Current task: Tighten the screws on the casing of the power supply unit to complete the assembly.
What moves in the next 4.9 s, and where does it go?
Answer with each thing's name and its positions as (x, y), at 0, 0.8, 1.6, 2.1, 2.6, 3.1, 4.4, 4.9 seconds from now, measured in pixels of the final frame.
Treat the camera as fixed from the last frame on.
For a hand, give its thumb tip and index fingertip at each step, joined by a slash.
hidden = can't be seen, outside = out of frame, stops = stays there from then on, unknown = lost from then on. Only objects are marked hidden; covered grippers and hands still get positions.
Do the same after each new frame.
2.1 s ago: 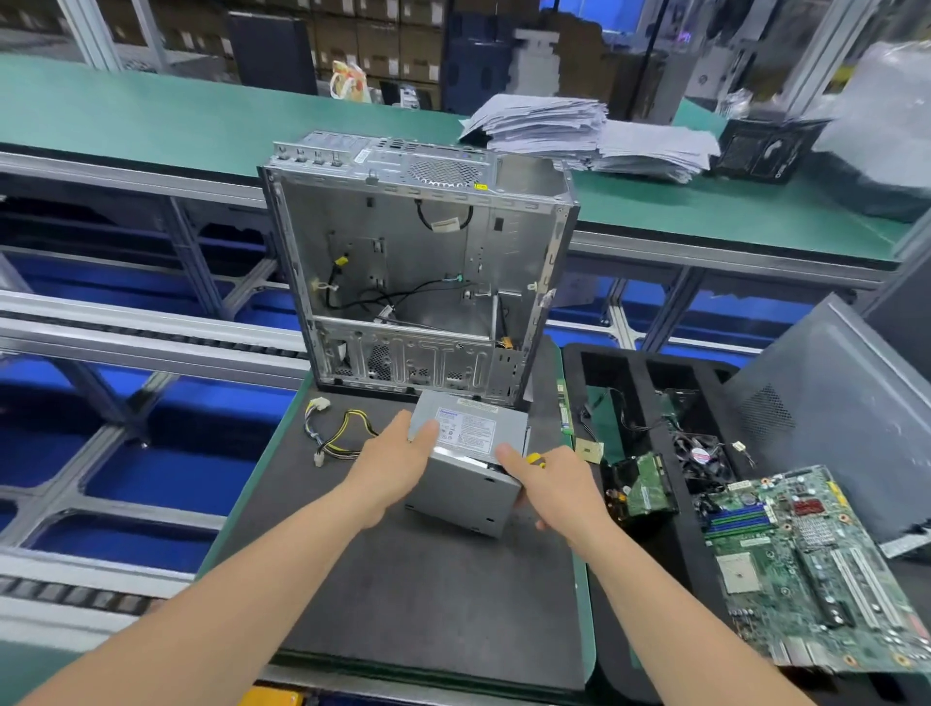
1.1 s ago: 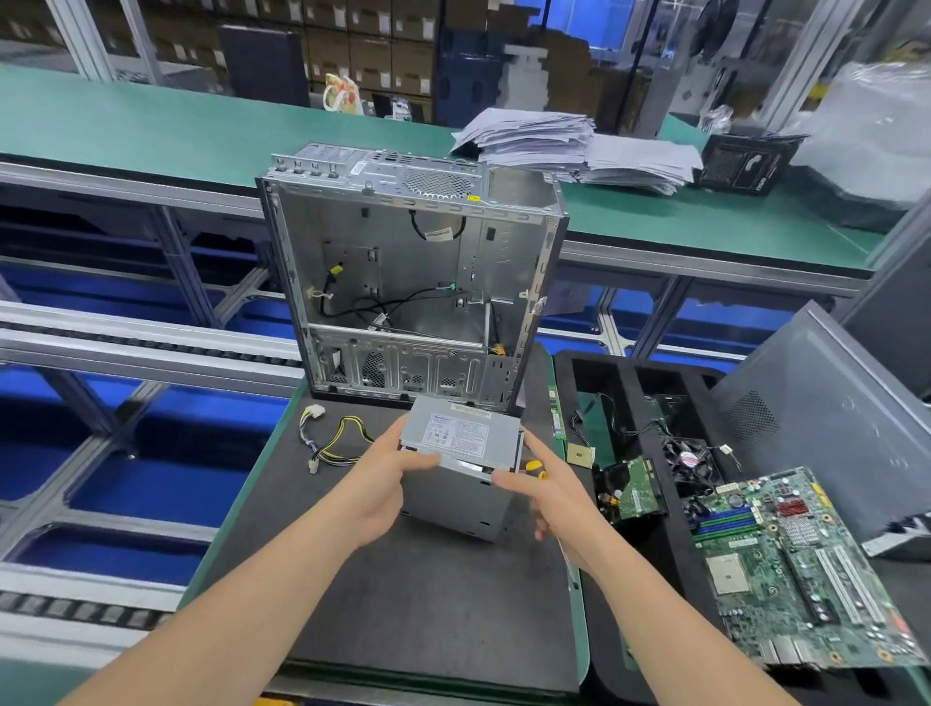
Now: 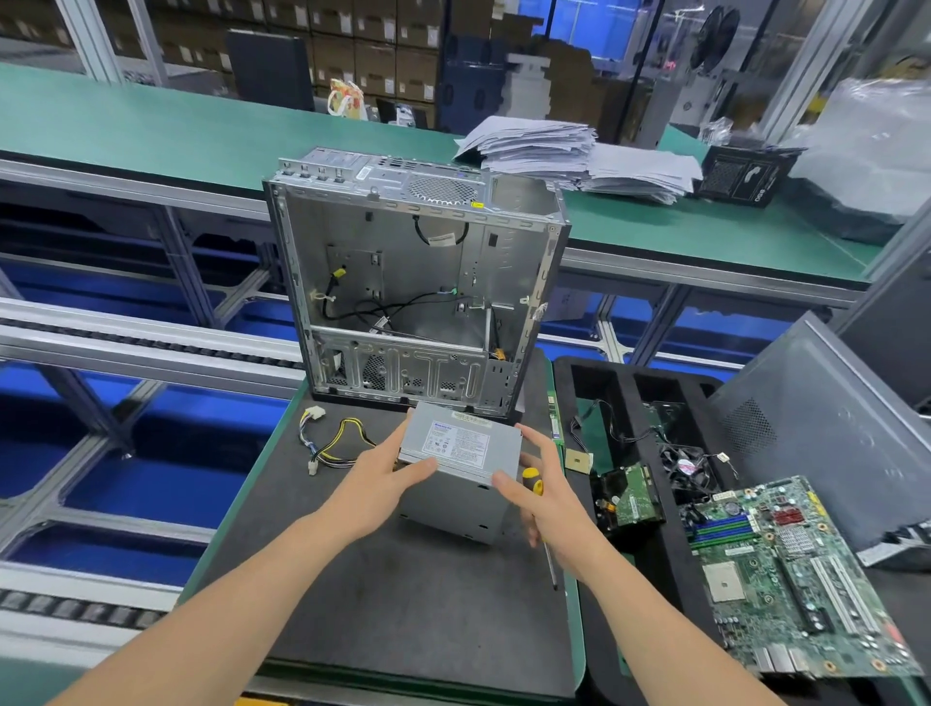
gray power supply unit with cables: (458, 479) (459, 479) (467, 477) (458, 471) (444, 504) (448, 504) (443, 504) (440, 505)
gray metal power supply cover: (460, 464) (460, 466) (468, 465) (459, 454) (445, 482) (450, 482) (445, 480) (443, 479)
yellow and black screwdriver: (534, 486) (537, 489) (546, 473) (540, 479) (524, 506) (510, 495) (538, 480) (533, 477)
left hand: (435, 462)/(430, 409) (433, 463)/(435, 413) (433, 451)/(442, 428) (418, 471)/(420, 419) (396, 512)/(386, 499) (389, 488)/(404, 479) (396, 485)/(383, 504) (392, 482)/(372, 494)
right hand: (495, 471)/(518, 421) (498, 480)/(516, 419) (502, 464)/(511, 428) (491, 482)/(507, 432) (482, 487)/(470, 502) (481, 482)/(479, 455) (488, 495)/(499, 495) (489, 484)/(507, 489)

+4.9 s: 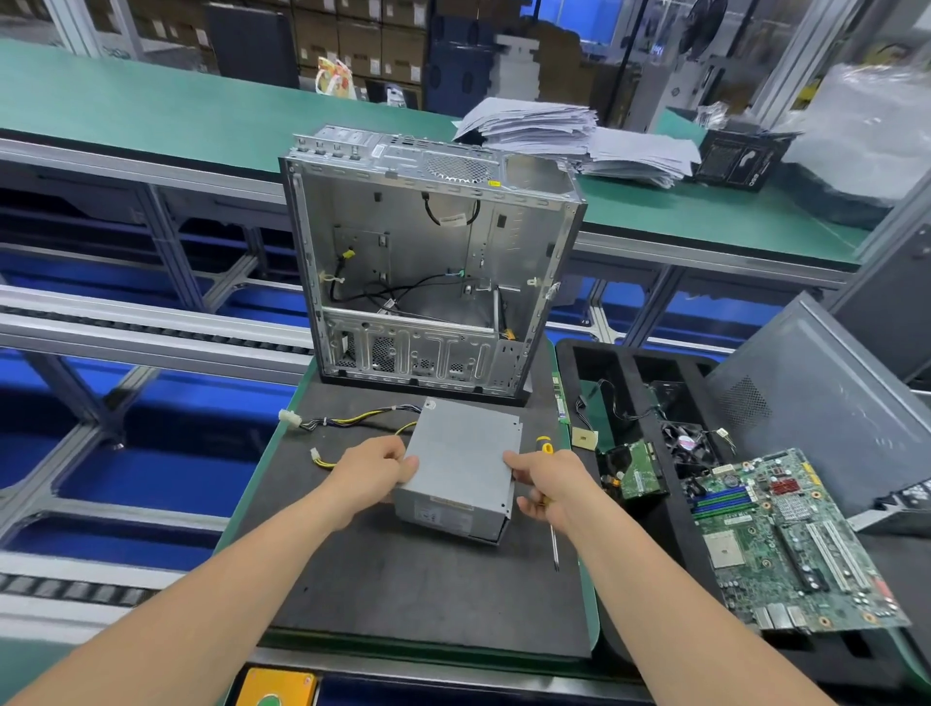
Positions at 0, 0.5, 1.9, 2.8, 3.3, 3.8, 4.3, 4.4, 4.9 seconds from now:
yellow and black screwdriver: (547, 453) (550, 480) (537, 454) (521, 480) (530, 472) (538, 498) (533, 498) (534, 494) (525, 476)
left hand: (411, 459)/(392, 471) (419, 452)/(397, 467) (432, 440)/(391, 416) (416, 546)/(425, 426) (421, 450)/(398, 428) (397, 432)/(392, 414) (396, 437)/(398, 430) (397, 441)/(400, 434) (401, 425)/(400, 430)
right hand: (504, 460)/(521, 465) (512, 458)/(525, 466) (506, 464)/(512, 466) (465, 406)/(479, 424) (483, 416)/(486, 435) (488, 407)/(475, 421) (479, 430)/(486, 466) (479, 436)/(488, 477) (476, 439)/(487, 462)

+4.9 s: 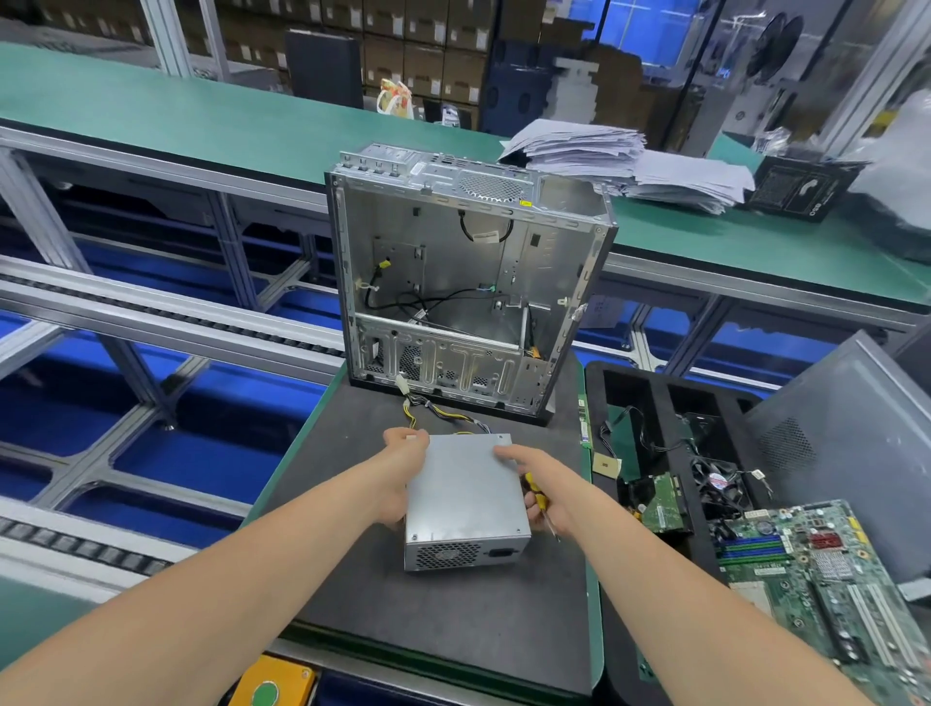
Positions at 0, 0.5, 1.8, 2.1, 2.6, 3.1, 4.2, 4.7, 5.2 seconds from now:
gray metal power supply cover: (465, 486) (468, 484) (472, 457) (466, 455) (467, 479) (465, 481) (467, 488) stops
yellow and black screwdriver: (538, 498) (542, 505) hidden hidden hidden hidden (591, 478) stops
left hand: (418, 434)/(418, 438) (414, 424)/(414, 443) (422, 406)/(424, 417) (431, 411)/(420, 433) (435, 451)/(430, 493) (431, 448)/(423, 486) (428, 457)/(420, 511) (431, 460)/(423, 510) (438, 464)/(431, 514)
right hand: (491, 455)/(501, 479) (503, 429)/(499, 441) (517, 418)/(504, 445) (511, 430)/(504, 442) (508, 458)/(502, 462) (508, 458)/(500, 469) (496, 483)/(491, 485) stops

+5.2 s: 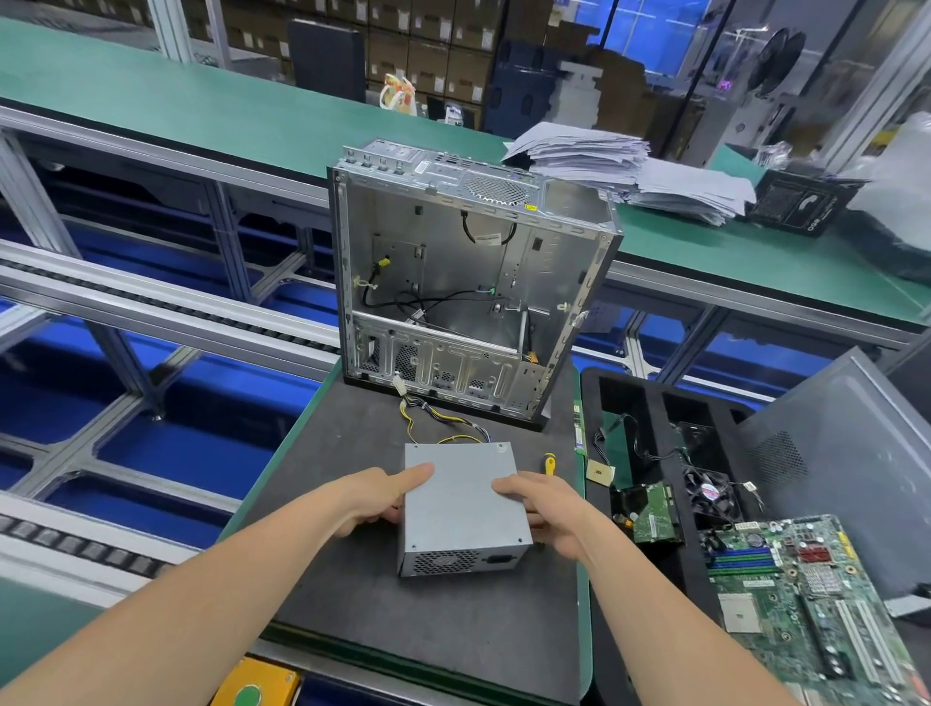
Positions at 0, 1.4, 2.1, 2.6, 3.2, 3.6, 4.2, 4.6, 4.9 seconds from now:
gray power supply unit with cables: (463, 517) (464, 516) (449, 493) (451, 481) (454, 481) (452, 480) (456, 479) (457, 477) (435, 481)
gray metal power supply cover: (464, 496) (464, 496) (445, 480) (453, 465) (455, 467) (454, 467) (456, 465) (457, 480) (434, 481)
left hand: (431, 467)/(422, 516) (421, 463)/(419, 502) (408, 477)/(415, 502) (399, 490)/(377, 453) (423, 422)/(417, 427) (421, 430)/(415, 420) (422, 425)/(419, 422) (401, 397)/(420, 415) (407, 372)/(412, 406)
right hand: (494, 486)/(487, 487) (502, 472)/(511, 501) (480, 481)/(496, 459) (472, 504)/(464, 407) (500, 436)/(483, 450) (497, 443)/(479, 443) (502, 428)/(492, 445) (505, 409)/(482, 426) (479, 423)/(481, 420)

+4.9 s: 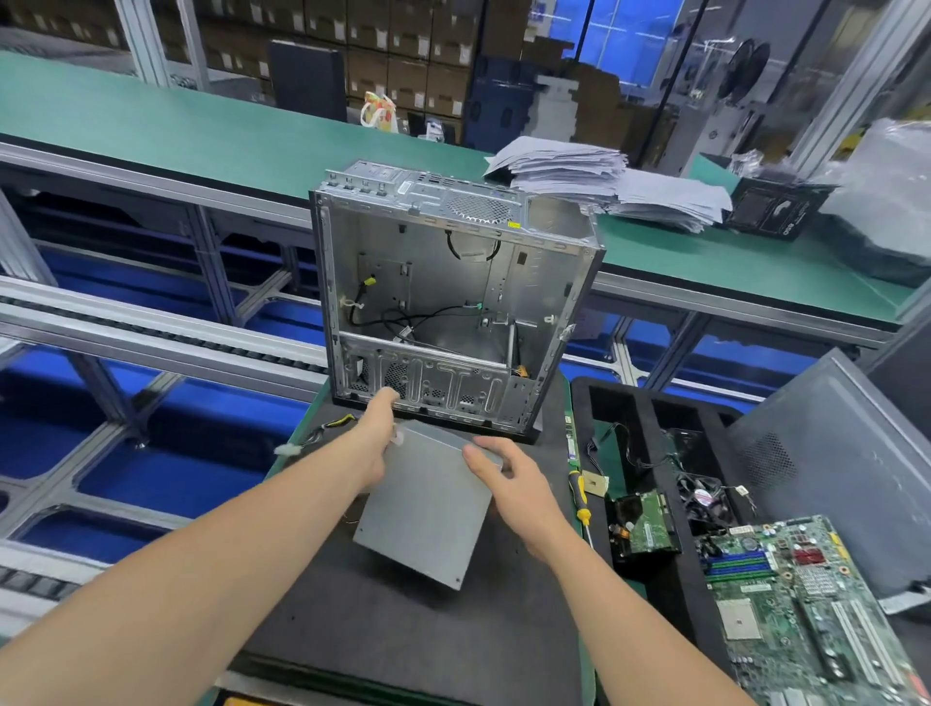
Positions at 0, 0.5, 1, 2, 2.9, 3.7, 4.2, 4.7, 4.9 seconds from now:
gray power supply unit with cables: (428, 504) (437, 503) (448, 496) (424, 497) (427, 503) (400, 538) (411, 549) stops
gray metal power supply cover: (426, 504) (434, 482) (455, 489) (425, 482) (440, 483) (402, 528) (411, 534) stops
yellow and black screwdriver: (582, 505) (582, 505) (582, 505) (582, 505) (582, 505) (582, 505) (582, 505) (583, 497) (600, 498)
left hand: (395, 393)/(402, 428) (429, 473)/(395, 503) (445, 488)/(415, 426) (392, 441)/(396, 450) (470, 517)/(436, 444) (404, 478)/(393, 502) (393, 485)/(385, 447) (496, 483)/(519, 484) (529, 498)/(550, 503)
right hand: (469, 443)/(472, 439) (478, 478)/(477, 505) (491, 432)/(497, 417) (460, 437)/(457, 439) (505, 434)/(489, 448) (462, 484)/(462, 488) (499, 460)/(505, 493) (574, 510)/(583, 515) (586, 511)/(595, 523)

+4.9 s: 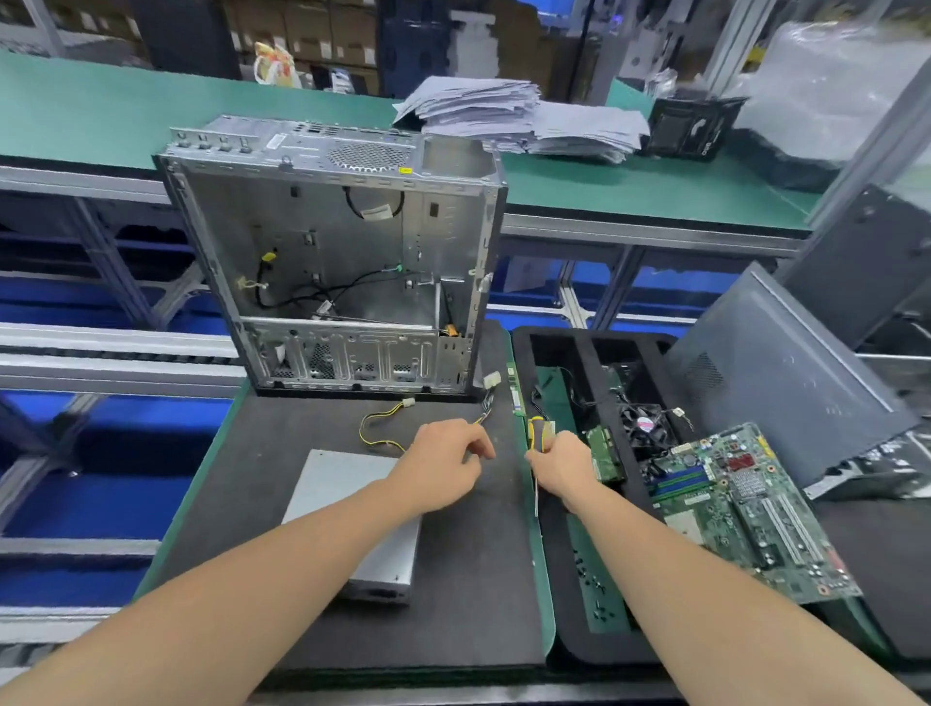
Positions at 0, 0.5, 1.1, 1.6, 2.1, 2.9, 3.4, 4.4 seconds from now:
yellow and black screwdriver: (535, 444) (658, 484) (691, 497) (682, 487) (680, 491) (663, 422) (487, 375) (326, 367)
left hand: (468, 457)/(489, 457) (600, 545)/(611, 549) (566, 536)/(575, 532) (562, 538)/(573, 536) (584, 574)/(592, 571) (587, 511)/(587, 510) (388, 435)/(392, 445) (304, 429)/(304, 424)
right hand: (531, 456)/(541, 467) (635, 491)/(657, 482) (660, 506)/(672, 494) (652, 497)/(664, 478) (651, 501)/(663, 483) (625, 416)/(649, 396) (464, 367)/(489, 345) (339, 367)/(358, 345)

